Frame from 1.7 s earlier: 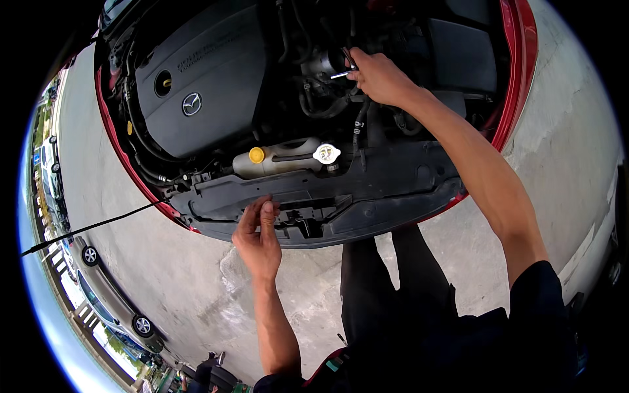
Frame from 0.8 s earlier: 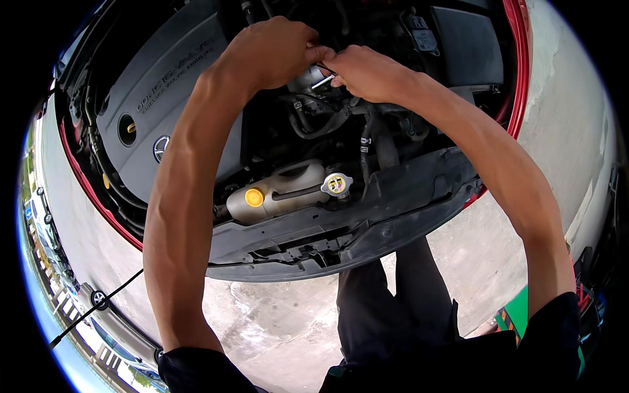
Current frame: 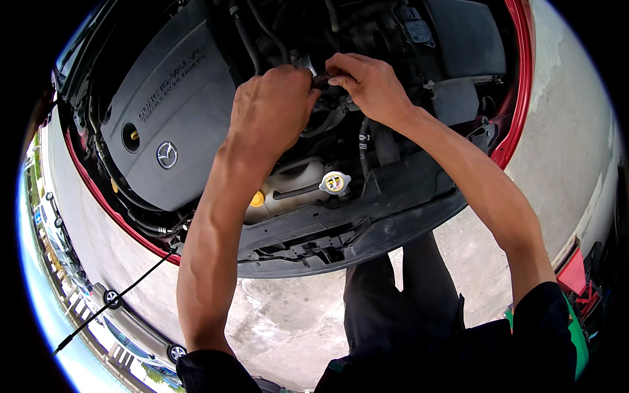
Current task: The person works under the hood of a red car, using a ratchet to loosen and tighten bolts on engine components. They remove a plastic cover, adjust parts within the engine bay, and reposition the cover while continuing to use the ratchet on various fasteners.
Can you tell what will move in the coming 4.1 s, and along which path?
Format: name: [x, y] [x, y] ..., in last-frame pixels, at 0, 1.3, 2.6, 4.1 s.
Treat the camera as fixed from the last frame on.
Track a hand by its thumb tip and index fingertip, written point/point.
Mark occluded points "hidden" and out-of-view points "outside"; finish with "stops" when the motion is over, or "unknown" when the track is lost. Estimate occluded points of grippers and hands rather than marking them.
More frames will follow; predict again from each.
chrome ratchet wrench with dark handle: [320, 79] [324, 69] [311, 35] hidden
left hand: [310, 92]/[304, 81] [317, 64]/[281, 56] [299, 36]/[314, 26] [285, 41]/[296, 43]
right hand: [332, 80]/[335, 68] [322, 76]/[323, 64] [443, 118]/[445, 104] [438, 128]/[437, 115]

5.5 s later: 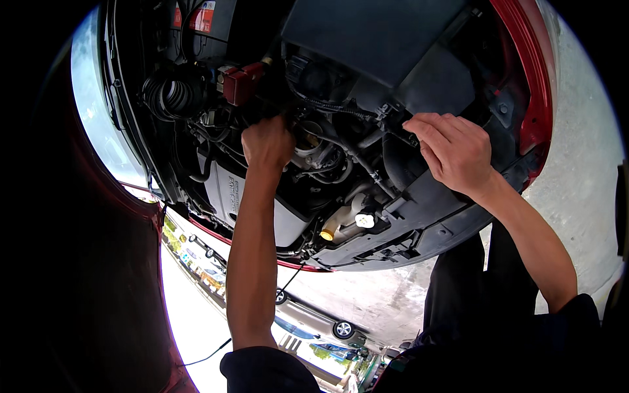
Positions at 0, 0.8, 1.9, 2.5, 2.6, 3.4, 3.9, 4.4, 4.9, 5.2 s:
chrome ratchet wrench with dark handle: hidden hidden hidden [317, 129] [317, 129] [316, 120] [312, 124] [312, 115] stops
left hand: [284, 128]/[287, 118] [287, 123]/[282, 122] [311, 136]/[309, 133] [295, 132]/[291, 128] [308, 137]/[302, 131] [302, 137]/[298, 128] [305, 114]/[307, 104] [305, 111]/[308, 98] [309, 113]/[310, 101] [310, 112]/[310, 101]
right hand: [426, 136]/[414, 124] [311, 133]/[307, 102] [317, 111]/[317, 104] [318, 129]/[304, 105] [319, 129]/[302, 105] [331, 129]/[301, 99] [327, 139]/[310, 103] [317, 118]/[314, 106] stops

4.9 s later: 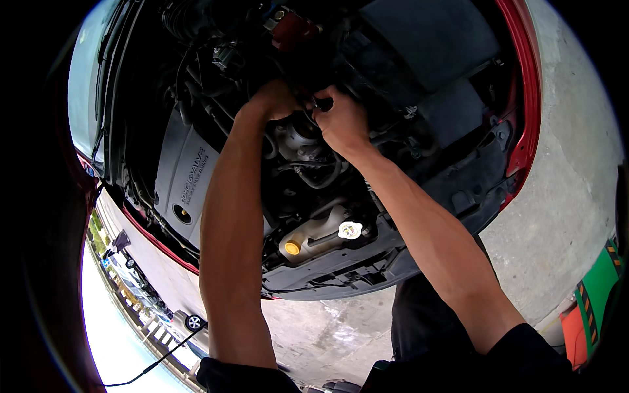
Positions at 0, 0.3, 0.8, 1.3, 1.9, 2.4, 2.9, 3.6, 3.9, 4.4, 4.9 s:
chrome ratchet wrench with dark handle: [316, 104] [317, 106] [316, 103] [316, 105] [314, 103] [309, 91] [535, 94] [515, 108] [513, 105] [510, 96] [499, 90]
left hand: [307, 106]/[309, 98] [309, 106]/[309, 97] [308, 106]/[309, 95] [307, 104]/[309, 95] [300, 92]/[302, 82] [294, 97]/[298, 87] [305, 102]/[305, 94] [294, 107]/[298, 97] [308, 110]/[310, 94] [313, 104]/[310, 100] [312, 104]/[309, 100]
right hand: [315, 109]/[319, 96] [315, 110]/[319, 96] [315, 112]/[321, 99] [313, 109]/[320, 94] [309, 80]/[309, 95] [304, 84]/[307, 96] [539, 103]/[527, 90] [519, 111]/[515, 108] [517, 109]/[513, 104] [514, 98]/[509, 95] [501, 89]/[502, 89]

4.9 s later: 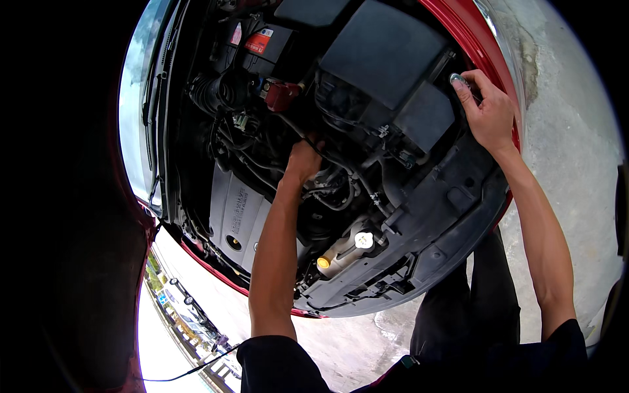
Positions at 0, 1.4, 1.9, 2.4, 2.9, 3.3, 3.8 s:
chrome ratchet wrench with dark handle: [459, 83] [446, 102] stops
right hand: [457, 81]/[464, 80] [443, 103]/[453, 101] [442, 103]/[451, 97] [443, 103]/[450, 97] [443, 103]/[452, 99] stops

